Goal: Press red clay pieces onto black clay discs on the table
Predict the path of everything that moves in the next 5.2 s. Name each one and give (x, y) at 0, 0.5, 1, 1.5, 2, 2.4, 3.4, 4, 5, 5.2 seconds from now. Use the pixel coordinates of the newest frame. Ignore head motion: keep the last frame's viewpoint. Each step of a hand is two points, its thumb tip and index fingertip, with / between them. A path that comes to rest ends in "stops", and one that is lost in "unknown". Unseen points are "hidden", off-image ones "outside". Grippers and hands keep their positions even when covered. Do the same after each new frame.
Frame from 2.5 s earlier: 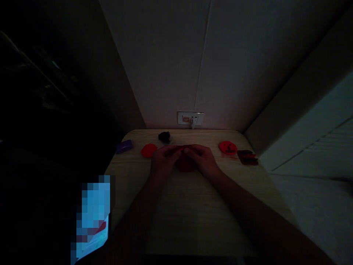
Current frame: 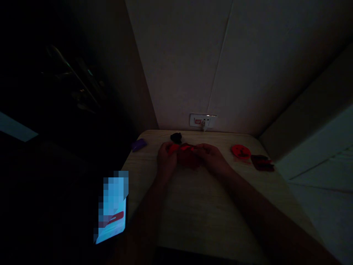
dark clay disc with red spots: (189, 157) (190, 157) (191, 161) (194, 162) (194, 162) (194, 162) (194, 162) (194, 162) (194, 161) (193, 160)
bright red flat clay piece: (172, 149) (167, 148) (172, 149) (186, 150) (186, 153) (186, 153) (186, 153) (169, 148) (168, 153) (168, 153)
left hand: (177, 148)/(174, 143) (169, 148)/(165, 141) (174, 147)/(169, 141) (191, 150)/(186, 143) (193, 151)/(191, 146) (192, 148)/(191, 148) (196, 152)/(192, 151) (175, 143)/(172, 143) (194, 163)/(187, 150) (194, 160)/(189, 150)
right hand: (193, 150)/(194, 151) (194, 151)/(195, 149) (194, 154)/(194, 152) (198, 149)/(196, 145) (193, 152)/(193, 154) (195, 151)/(194, 153) (195, 152)/(194, 153) (206, 143)/(205, 143) (198, 151)/(198, 148) (199, 148)/(201, 146)

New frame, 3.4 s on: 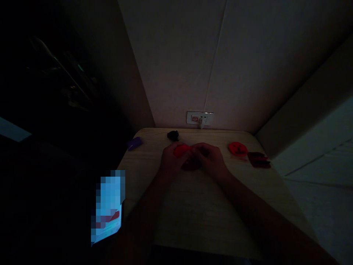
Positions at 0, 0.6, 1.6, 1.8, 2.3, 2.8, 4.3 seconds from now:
dark clay disc with red spots: (191, 161) (191, 161) (191, 159) (189, 158) (186, 150) (190, 153) (190, 158)
bright red flat clay piece: (182, 151) (165, 146) (164, 152) stops
left hand: (192, 150)/(188, 149) (171, 141)/(168, 141) (191, 161)/(184, 148) (190, 158)/(186, 148) (184, 148)/(178, 141) (189, 153)/(187, 145) (190, 149)/(192, 146)
right hand: (191, 150)/(190, 151) (202, 141)/(201, 141) (194, 149)/(195, 146) (196, 146)/(197, 144) (197, 145)/(197, 144) (192, 149)/(193, 149) (192, 151)/(194, 151)

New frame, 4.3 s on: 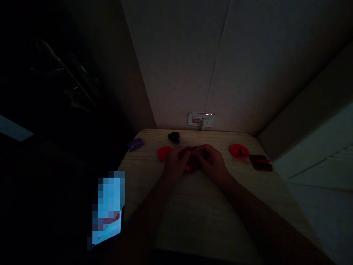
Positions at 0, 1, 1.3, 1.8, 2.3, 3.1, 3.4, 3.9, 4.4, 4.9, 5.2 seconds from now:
dark clay disc with red spots: (191, 160) (192, 162) (192, 161) (193, 162) (193, 163) (194, 162) (194, 163) (195, 162) (195, 162) (194, 161) (197, 155)
left hand: (191, 151)/(194, 148) (192, 153)/(194, 150) (191, 152)/(193, 149) (192, 152)/(194, 150) (194, 152)/(195, 150) (195, 152)/(194, 150) (196, 153)/(195, 151) (192, 152)/(193, 149) (195, 152)/(194, 149) (191, 149)/(192, 148) (168, 142)/(169, 139)
right hand: (194, 153)/(195, 153) (194, 153)/(195, 152) (193, 152)/(198, 146) (193, 152)/(194, 151) (193, 152)/(193, 151) (194, 150)/(195, 152) (193, 150)/(195, 154) (196, 148)/(196, 154) (195, 150)/(195, 153) (195, 149)/(195, 152) (199, 146)/(199, 147)

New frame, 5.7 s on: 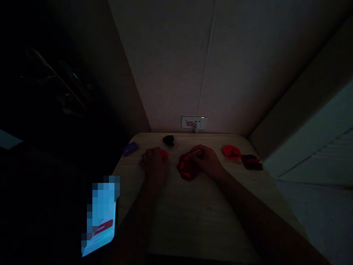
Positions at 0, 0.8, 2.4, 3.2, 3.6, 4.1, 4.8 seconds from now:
dark clay disc with red spots: (188, 166) (190, 167) (190, 167) (186, 161) (182, 152) (187, 157) (188, 158)
bright red flat clay piece: (162, 155) (181, 155) (164, 154) stops
left hand: (164, 155)/(159, 149) (185, 152)/(180, 149) (165, 150)/(163, 147) (181, 153)/(180, 150) (174, 147)/(174, 147) (183, 160)/(184, 150) (185, 158)/(186, 150)
right hand: (188, 155)/(190, 153) (185, 155)/(184, 152) (195, 145)/(194, 150) (192, 149)/(191, 150) stops

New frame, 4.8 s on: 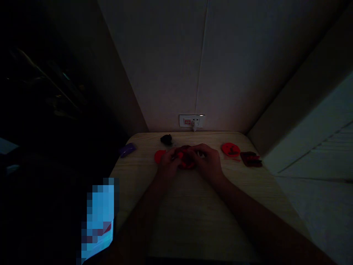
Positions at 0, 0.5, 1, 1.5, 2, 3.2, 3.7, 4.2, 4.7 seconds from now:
dark clay disc with red spots: (186, 158) (187, 160) (186, 162) (188, 164) (186, 163) (187, 164) (186, 164) (195, 146) (192, 150)
left hand: (184, 158)/(185, 149) (187, 153)/(186, 149) (184, 153)/(184, 151) (187, 154)/(187, 152) (182, 151)/(183, 153) (183, 151)/(184, 153) (182, 149)/(183, 152) (177, 158)/(177, 154) (167, 153)/(172, 148)
right hand: (188, 150)/(188, 151) (188, 151)/(187, 152) (186, 152)/(186, 148) (186, 153)/(185, 153) (182, 157)/(182, 152) (183, 157)/(188, 163) (185, 153)/(186, 158) (201, 139)/(199, 141) (195, 143)/(195, 145)

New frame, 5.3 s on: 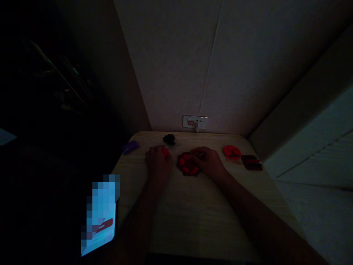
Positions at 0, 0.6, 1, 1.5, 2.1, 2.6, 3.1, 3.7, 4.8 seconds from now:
bright red flat clay piece: (163, 153) (181, 154) (180, 153) (185, 158) (185, 159) (184, 158) (183, 159) (164, 153) (163, 155)
left hand: (167, 154)/(165, 147) (184, 150)/(179, 145) (186, 151)/(177, 143) (188, 151)/(188, 144) (189, 153)/(189, 149) (188, 153)/(189, 149) (187, 153)/(188, 151) (166, 148)/(165, 147) (188, 153)/(187, 153)
right hand: (190, 156)/(190, 153) (194, 149)/(192, 147) (187, 156)/(187, 157) (190, 153)/(188, 151) (190, 153)/(189, 151) (190, 153)/(190, 151) (192, 152)/(191, 152) (198, 145)/(197, 145) (191, 151)/(191, 154)

